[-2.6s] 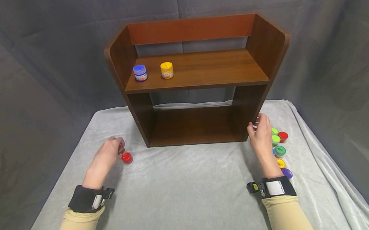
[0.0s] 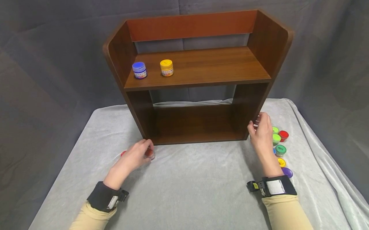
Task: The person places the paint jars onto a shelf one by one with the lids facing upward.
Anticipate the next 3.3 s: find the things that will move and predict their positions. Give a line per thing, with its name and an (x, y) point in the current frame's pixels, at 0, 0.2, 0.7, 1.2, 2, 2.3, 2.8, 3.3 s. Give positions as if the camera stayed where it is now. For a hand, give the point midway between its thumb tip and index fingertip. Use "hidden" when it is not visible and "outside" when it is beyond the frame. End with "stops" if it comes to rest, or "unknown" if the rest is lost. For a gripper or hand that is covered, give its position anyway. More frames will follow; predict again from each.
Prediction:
brown paint jar: (150, 154) (149, 154) (150, 153) (152, 149) (163, 139) (167, 134) (173, 121) (181, 114)
left hand: (154, 153) (154, 153) (155, 154) (158, 149) (168, 141) (171, 137) (177, 123) (183, 116)

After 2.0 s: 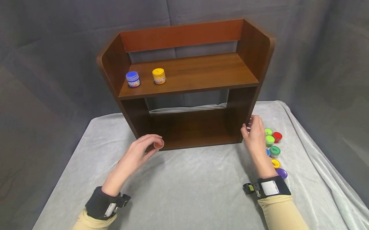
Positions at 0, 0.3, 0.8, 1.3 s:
brown paint jar: (159, 144) (162, 140) (167, 126) (173, 119)
left hand: (163, 146) (166, 142) (171, 128) (176, 121)

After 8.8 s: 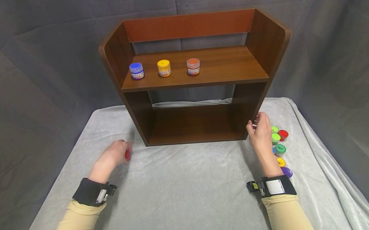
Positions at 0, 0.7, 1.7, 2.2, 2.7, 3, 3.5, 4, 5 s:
red paint jar: (127, 155) (133, 153) (162, 152) (167, 152) (170, 153) (170, 153) (171, 153) (171, 154) (172, 147)
left hand: (131, 154) (137, 152) (166, 151) (169, 149) (172, 151) (173, 151) (173, 153) (174, 153) (176, 148)

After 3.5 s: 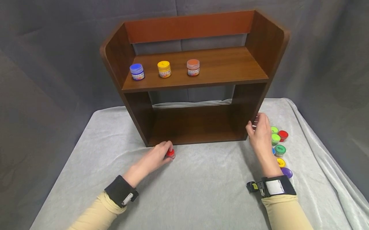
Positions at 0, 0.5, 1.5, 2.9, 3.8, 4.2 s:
red paint jar: (171, 153) (171, 154) (172, 148) (188, 130) (194, 117) (201, 113)
left hand: (174, 154) (174, 153) (176, 148) (191, 132) (197, 121) (203, 118)

